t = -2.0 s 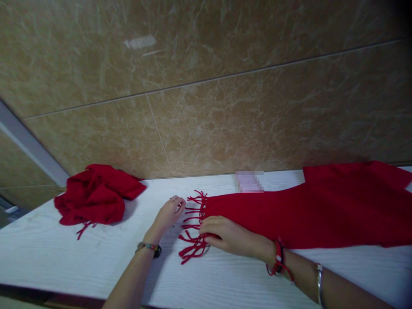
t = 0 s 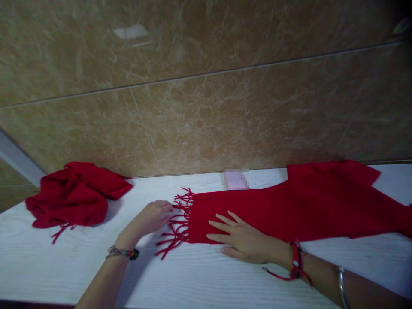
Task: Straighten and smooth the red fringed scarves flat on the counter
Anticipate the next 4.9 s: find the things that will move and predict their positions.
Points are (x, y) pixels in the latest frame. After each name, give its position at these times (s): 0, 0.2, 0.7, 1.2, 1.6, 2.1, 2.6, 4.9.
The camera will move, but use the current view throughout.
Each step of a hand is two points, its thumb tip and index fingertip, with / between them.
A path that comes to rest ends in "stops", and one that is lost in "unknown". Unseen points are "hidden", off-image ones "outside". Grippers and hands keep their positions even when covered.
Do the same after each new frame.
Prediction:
left hand: (172, 216)/(177, 215) (186, 210)/(193, 207) (176, 200)/(181, 196) (176, 198)/(182, 195) (163, 195)/(169, 197) (162, 209)/(170, 210) (160, 211)/(167, 216) (188, 214)/(189, 218)

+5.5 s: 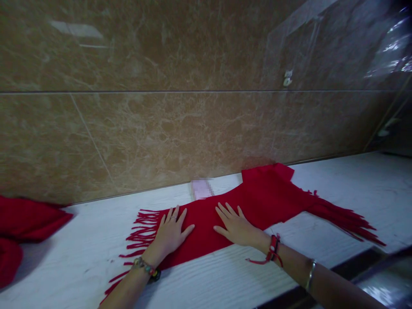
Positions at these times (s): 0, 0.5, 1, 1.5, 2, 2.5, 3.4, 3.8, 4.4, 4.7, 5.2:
left hand: (192, 225)/(185, 210) (177, 228)/(184, 226) (171, 255)/(175, 240) (166, 243)/(171, 244) (170, 235)/(169, 232) (169, 225)/(171, 221) (165, 224)/(171, 208) (165, 224)/(170, 222) (157, 230)/(164, 229) (140, 232)/(144, 234) (161, 234)/(167, 232)
right hand: (216, 226)/(216, 208) (212, 235)/(201, 224) (198, 259)/(189, 245) (191, 234)/(188, 239) (189, 224)/(188, 226) (189, 213)/(189, 214) (190, 221)/(188, 214) (192, 208)/(192, 210) (192, 209)/(192, 210) (192, 210)/(192, 212) (190, 225)/(186, 225)

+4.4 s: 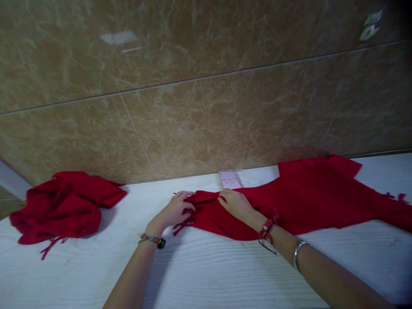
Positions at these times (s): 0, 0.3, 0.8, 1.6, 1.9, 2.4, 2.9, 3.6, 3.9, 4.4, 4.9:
left hand: (188, 213)/(194, 213) (174, 212)/(177, 214) (192, 216)/(197, 215) (192, 212)/(194, 213) (194, 212)/(194, 212) (191, 217)/(195, 217) (191, 217)/(192, 217) (190, 214)/(193, 214) (191, 209)/(194, 208) (156, 210)/(159, 208) (182, 243)/(187, 227)
right hand: (220, 198)/(220, 199) (220, 199)/(220, 201) (219, 213)/(214, 212) (218, 219)/(214, 218) (218, 219)/(214, 219) (218, 219)/(214, 218) (218, 219)/(213, 218) (218, 220)/(213, 218) (218, 221)/(213, 218) (217, 221)/(214, 219) (218, 221)/(210, 217)

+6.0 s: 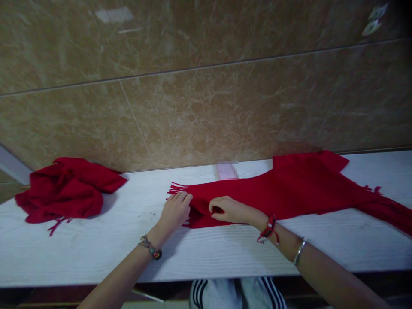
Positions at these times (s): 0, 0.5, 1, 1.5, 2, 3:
left hand: (185, 207)/(191, 203) (190, 216)/(192, 206) (168, 224)/(178, 221) (189, 235)/(190, 212) (192, 216)/(197, 208) (212, 204)/(203, 191)
right hand: (213, 215)/(210, 217) (210, 212)/(205, 214) (219, 218)/(215, 223) (220, 222)/(208, 218) (229, 219)/(218, 203) (243, 214)/(233, 201)

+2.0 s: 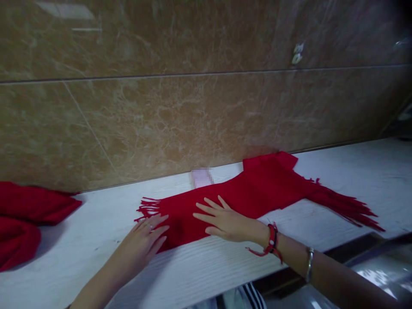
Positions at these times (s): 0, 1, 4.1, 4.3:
red fringed scarf: (239, 197) (239, 197) (261, 185) (261, 185)
left hand: (166, 235)/(172, 224) (188, 216)/(179, 203) (273, 151)/(271, 150) (268, 156)/(264, 153)
right hand: (205, 231)/(193, 215) (220, 222)/(210, 210) (308, 164)/(304, 161) (321, 168)/(309, 162)

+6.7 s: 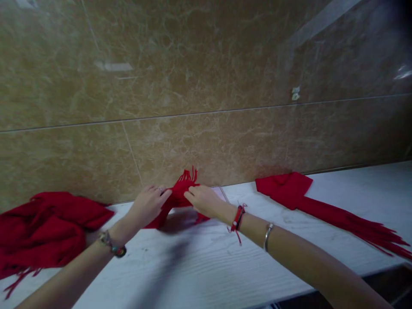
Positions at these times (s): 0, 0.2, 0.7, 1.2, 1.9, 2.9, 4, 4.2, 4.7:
red fringed scarf: (178, 197) (174, 230) (178, 233) (177, 233) (177, 234) (152, 235) (168, 230) (173, 233) (180, 236)
left hand: (160, 204)/(171, 198) (155, 257)/(168, 241) (177, 253)/(180, 225) (162, 244)/(180, 227) (158, 245)/(177, 228) (142, 233)/(147, 216) (156, 249)/(168, 230) (151, 247)/(164, 232) (175, 239)/(181, 232)
right hand: (191, 202)/(188, 201) (189, 250)/(183, 244) (208, 238)/(202, 224) (207, 222)/(201, 213) (202, 241)/(197, 232) (185, 228)/(179, 220) (249, 224)/(244, 224) (257, 237)/(242, 231) (219, 226)/(216, 222)

